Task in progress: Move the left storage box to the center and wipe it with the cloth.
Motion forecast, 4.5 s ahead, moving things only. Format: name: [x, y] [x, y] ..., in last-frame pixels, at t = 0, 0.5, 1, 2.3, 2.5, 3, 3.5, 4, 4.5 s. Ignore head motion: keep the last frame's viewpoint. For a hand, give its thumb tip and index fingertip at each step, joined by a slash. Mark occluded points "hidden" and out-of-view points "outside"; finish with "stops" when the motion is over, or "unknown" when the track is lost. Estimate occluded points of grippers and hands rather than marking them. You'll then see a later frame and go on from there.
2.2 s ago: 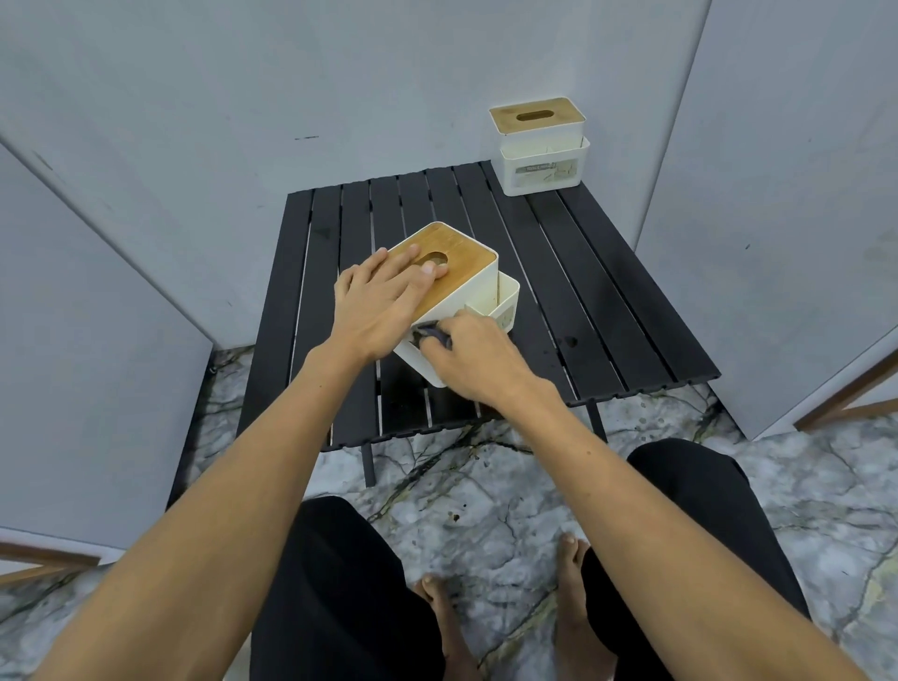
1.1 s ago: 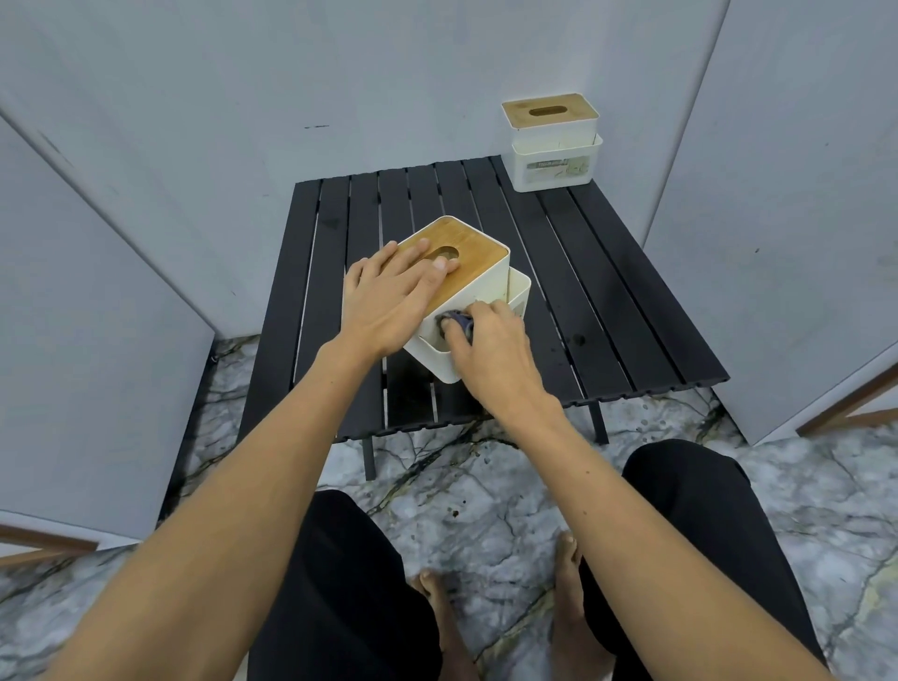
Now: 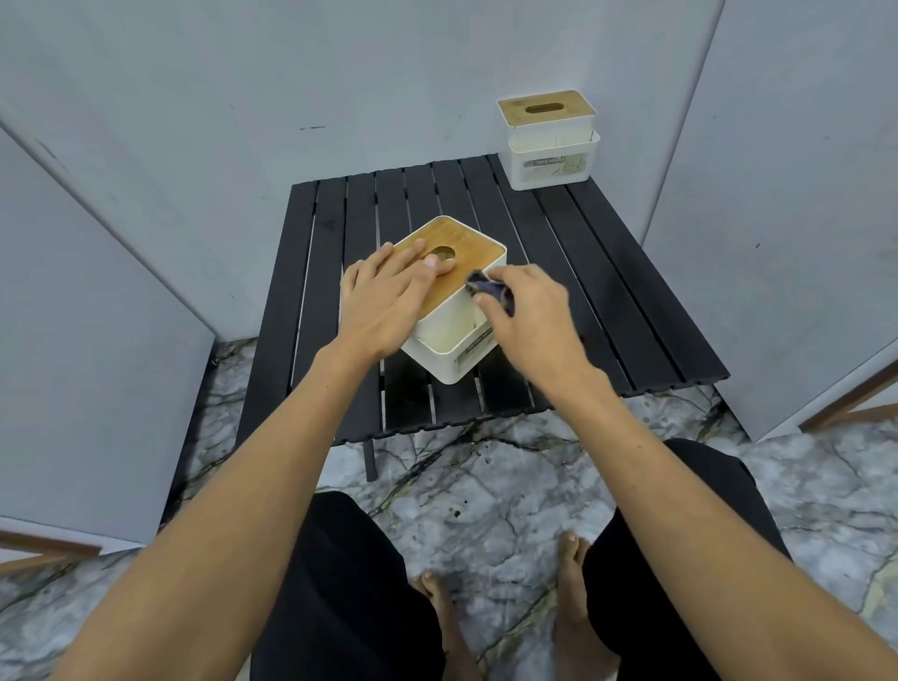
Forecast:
white storage box with wooden lid: [449, 295] [448, 296] [448, 297] [444, 284] [442, 282] [447, 282] [440, 285] [435, 285] [418, 292]
blue-grey cloth: [490, 289] [496, 303] [485, 302] [535, 323] [494, 357] [483, 371] [509, 370] [546, 320] [480, 251]
left hand: [425, 258]/[453, 259] [426, 259]/[453, 261] [427, 260]/[454, 260] [446, 268]/[456, 244] [437, 268]/[454, 241] [486, 231]/[434, 217] [508, 246]/[453, 220] [443, 225]/[424, 203] [399, 236]/[410, 218]
right hand: [480, 292]/[485, 278] [499, 313]/[487, 286] [489, 308]/[479, 299] [554, 335]/[535, 314] [515, 365]/[492, 352] [474, 385]/[491, 379] [501, 387]/[502, 358] [545, 310]/[547, 296] [479, 261]/[472, 230]

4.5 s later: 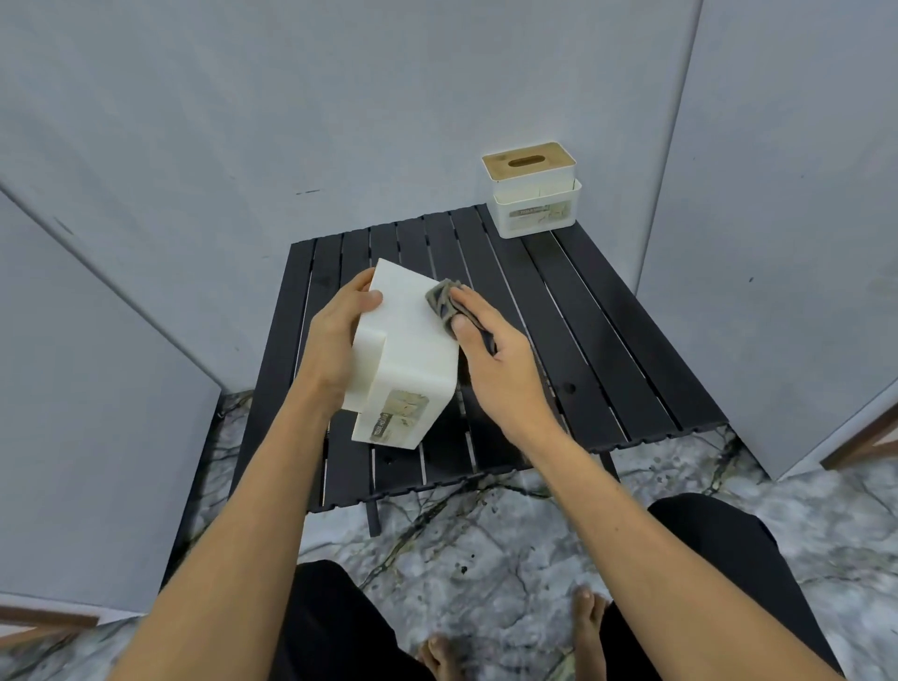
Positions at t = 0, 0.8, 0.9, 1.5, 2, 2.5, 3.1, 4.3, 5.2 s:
white storage box with wooden lid: [401, 352] [401, 361] [405, 361] [414, 372] [406, 369] [409, 364] [405, 366] [395, 346] [388, 335]
blue-grey cloth: [459, 312] [479, 371] [480, 389] [475, 389] [440, 337] [438, 386] [443, 389] [451, 428] [471, 448]
left hand: [378, 302]/[392, 281] [376, 310]/[389, 265] [412, 324]/[408, 265] [434, 416]/[443, 285] [435, 402]/[431, 289] [433, 400]/[427, 286] [434, 395]/[425, 284] [434, 358]/[415, 263] [403, 375]/[373, 314]
right hand: [458, 322]/[450, 291] [491, 352]/[480, 331] [491, 370]/[480, 351] [490, 372]/[477, 356] [447, 350]/[453, 312] [445, 399]/[448, 359] [443, 406]/[422, 380] [482, 457]/[454, 421] [379, 367]/[388, 286]

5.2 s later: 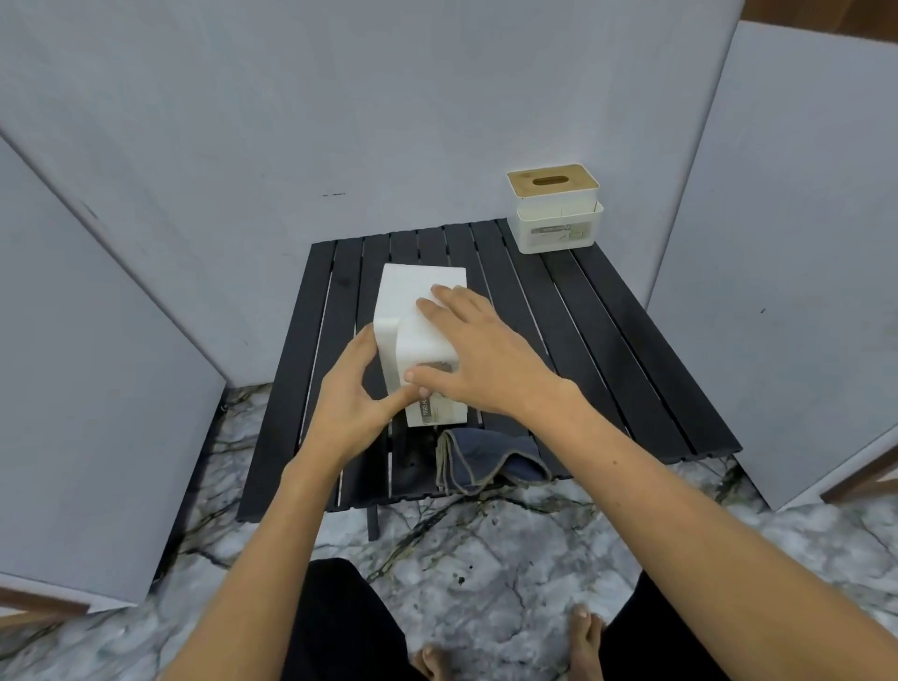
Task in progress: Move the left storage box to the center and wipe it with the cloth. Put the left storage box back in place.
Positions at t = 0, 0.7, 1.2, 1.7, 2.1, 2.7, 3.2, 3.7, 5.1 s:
white storage box with wooden lid: [420, 341] [476, 332] [464, 348] [468, 349] [465, 348] [375, 256] [340, 233] stops
left hand: [432, 382]/[406, 319] [446, 403]/[417, 349] [441, 396]/[404, 332] [441, 396]/[410, 327] [448, 399]/[404, 329] [369, 300]/[336, 243] [328, 262]/[302, 218] [319, 261]/[297, 218] [392, 338]/[376, 313]
right hand: [410, 372]/[422, 293] [504, 377]/[528, 308] [504, 399]/[521, 341] [507, 400]/[520, 344] [497, 396]/[520, 312] [408, 294]/[422, 226] [363, 259]/[376, 215] [355, 256]/[367, 218] [442, 328]/[448, 294]

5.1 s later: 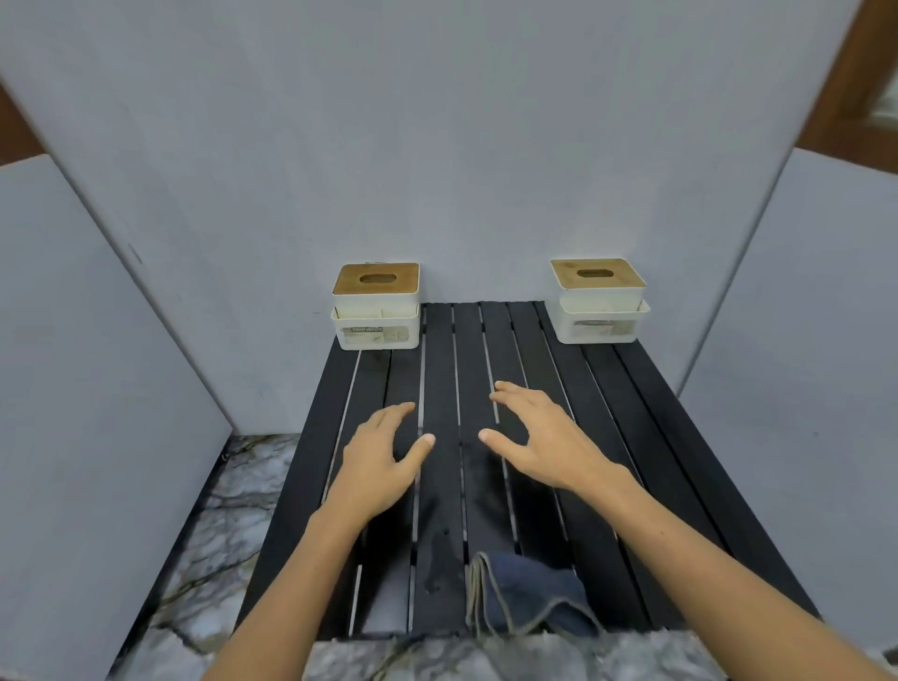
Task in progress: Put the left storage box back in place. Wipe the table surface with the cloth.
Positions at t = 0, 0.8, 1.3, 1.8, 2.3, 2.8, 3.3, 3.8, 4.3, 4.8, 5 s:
blue-grey cloth: [529, 597] [508, 587] [568, 503] [557, 517] [528, 436] [541, 514] [470, 448] [474, 532] [434, 541] [498, 523] [493, 555]
left hand: [428, 432]/[412, 400] [448, 541]/[440, 512] [431, 532]/[423, 507] [409, 529]/[401, 488] [413, 527]/[404, 498] [411, 524]/[404, 493] [411, 524]/[404, 494] [407, 524]/[402, 490] [394, 514]/[393, 483] [400, 519]/[395, 485] [407, 518]/[395, 485]
right hand: [485, 431]/[492, 390] [512, 617]/[511, 533] [590, 536]/[586, 509] [578, 537]/[569, 494] [544, 448]/[533, 420] [559, 528]/[544, 496] [485, 455]/[470, 430] [494, 536]/[468, 504] [450, 541]/[424, 513] [521, 532]/[494, 507] [520, 567]/[494, 539]

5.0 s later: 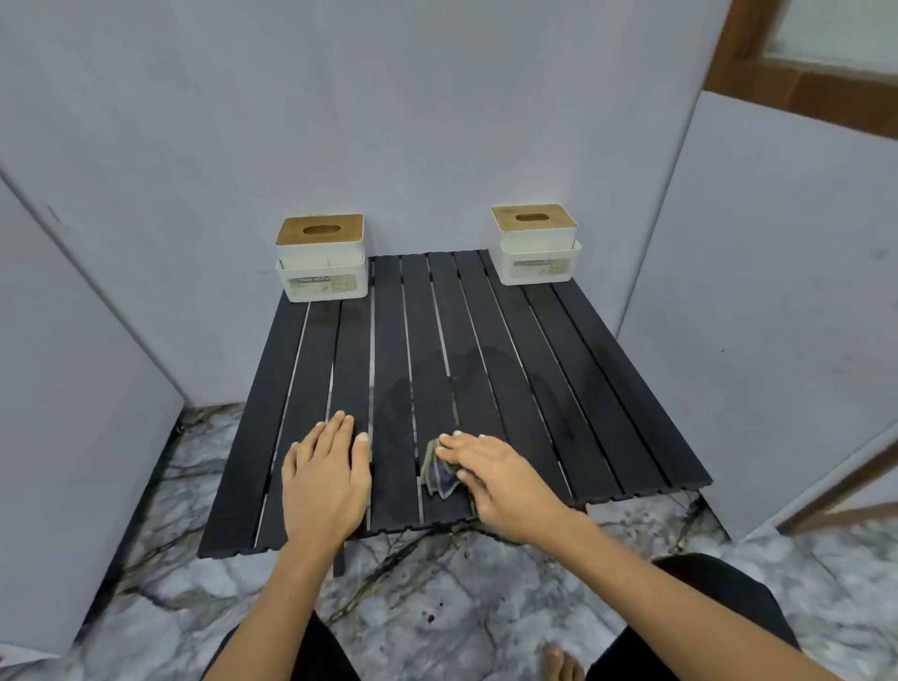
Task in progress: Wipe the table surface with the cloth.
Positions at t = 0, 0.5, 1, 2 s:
blue-grey cloth: [443, 469] [541, 423] [473, 485] [508, 472]
left hand: [359, 437]/[348, 416] [373, 439]/[359, 420] [453, 492]/[452, 446] [452, 454]/[453, 454]
right hand: [466, 470]/[442, 451] [560, 432]/[541, 412] [487, 491]/[474, 452] [522, 449]/[534, 444]

